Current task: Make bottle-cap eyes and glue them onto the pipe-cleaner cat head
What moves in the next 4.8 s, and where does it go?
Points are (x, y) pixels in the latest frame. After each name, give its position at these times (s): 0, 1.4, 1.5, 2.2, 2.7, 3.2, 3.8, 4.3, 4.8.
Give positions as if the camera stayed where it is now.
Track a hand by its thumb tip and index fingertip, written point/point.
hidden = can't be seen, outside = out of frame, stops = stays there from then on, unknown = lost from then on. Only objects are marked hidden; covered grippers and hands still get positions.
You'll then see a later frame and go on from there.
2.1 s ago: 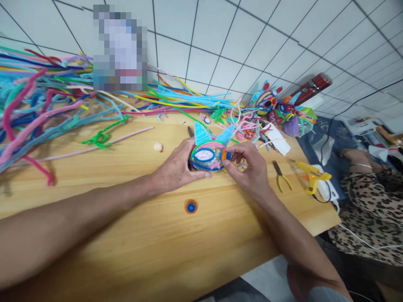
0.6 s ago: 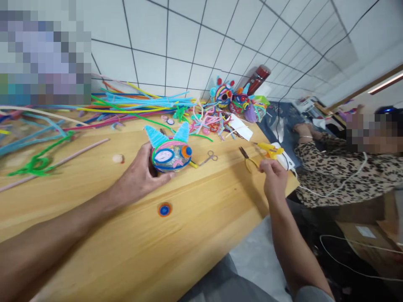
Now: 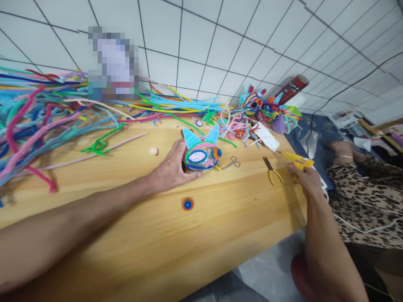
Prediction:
yellow hot glue gun: (298, 162) (233, 179) (233, 179) (235, 178) (237, 178) (238, 176) (291, 165) (322, 165) (304, 169)
right hand: (288, 163)/(294, 171) (234, 180)/(228, 174) (235, 179)/(228, 174) (234, 178)/(229, 174) (233, 178)/(232, 175) (232, 177)/(232, 173) (266, 173)/(265, 168) (312, 156)/(316, 165) (276, 174)/(278, 168)

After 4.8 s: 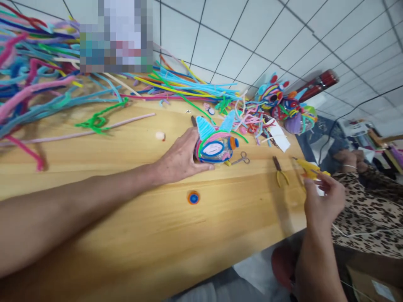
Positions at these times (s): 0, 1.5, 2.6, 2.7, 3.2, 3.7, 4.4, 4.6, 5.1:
orange and blue bottle-cap eye: (193, 198) (219, 156) (217, 148) (214, 147) stops
left hand: (211, 165)/(209, 135) (215, 162)/(208, 139) (210, 163)/(209, 135) (208, 164)/(209, 133) (214, 157)/(207, 133) (219, 154)/(213, 142) (211, 151)/(219, 139) stops
right hand: (290, 176)/(292, 170) (219, 158)/(219, 151) (245, 155)/(256, 141) (241, 156)/(252, 142) (227, 159)/(235, 141) (224, 161)/(230, 140) stops

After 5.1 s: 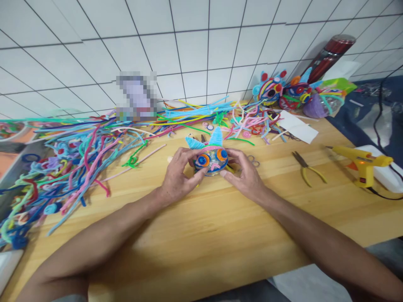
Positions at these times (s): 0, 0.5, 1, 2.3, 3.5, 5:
left hand: (205, 166)/(205, 153) (205, 166)/(202, 158) (204, 165)/(202, 157) (205, 165)/(204, 157) (206, 167)/(204, 156) (201, 165)/(202, 163)

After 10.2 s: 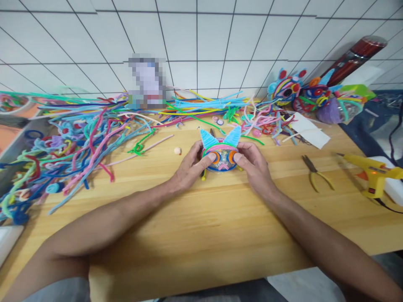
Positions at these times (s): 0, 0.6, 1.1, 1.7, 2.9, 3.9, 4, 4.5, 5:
left hand: (216, 154)/(216, 147) (216, 155)/(216, 147) (216, 155)/(217, 145) (210, 151)/(216, 145) (223, 174)/(212, 143) (224, 175)/(213, 141) (224, 174)/(212, 142) (224, 174)/(212, 143) (221, 178)/(212, 141)
right hand: (234, 154)/(235, 147) (233, 154)/(234, 147) (233, 153)/(234, 147) (238, 152)/(235, 146) (227, 169)/(234, 147) (227, 169)/(233, 145) (227, 169)/(234, 145) (227, 170)/(233, 145) (230, 167)/(233, 146)

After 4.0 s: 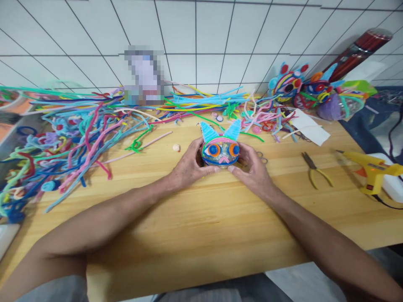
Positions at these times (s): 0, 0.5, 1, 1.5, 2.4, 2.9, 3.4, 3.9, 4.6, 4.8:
left hand: (223, 171)/(212, 138) (223, 171)/(211, 139) (221, 175)/(211, 138) (215, 171)/(212, 137) (220, 171)/(211, 139) (218, 173)/(211, 136) (220, 173)/(214, 137) (221, 175)/(210, 142) (224, 175)/(212, 140) (224, 181)/(210, 137)
right hand: (227, 166)/(233, 142) (226, 167)/(233, 142) (230, 164)/(233, 142) (234, 164)/(231, 145) (228, 165)/(232, 143) (234, 163)/(233, 144) (229, 168)/(236, 142) (230, 167)/(228, 146) (225, 167)/(229, 141) (230, 165)/(238, 135)

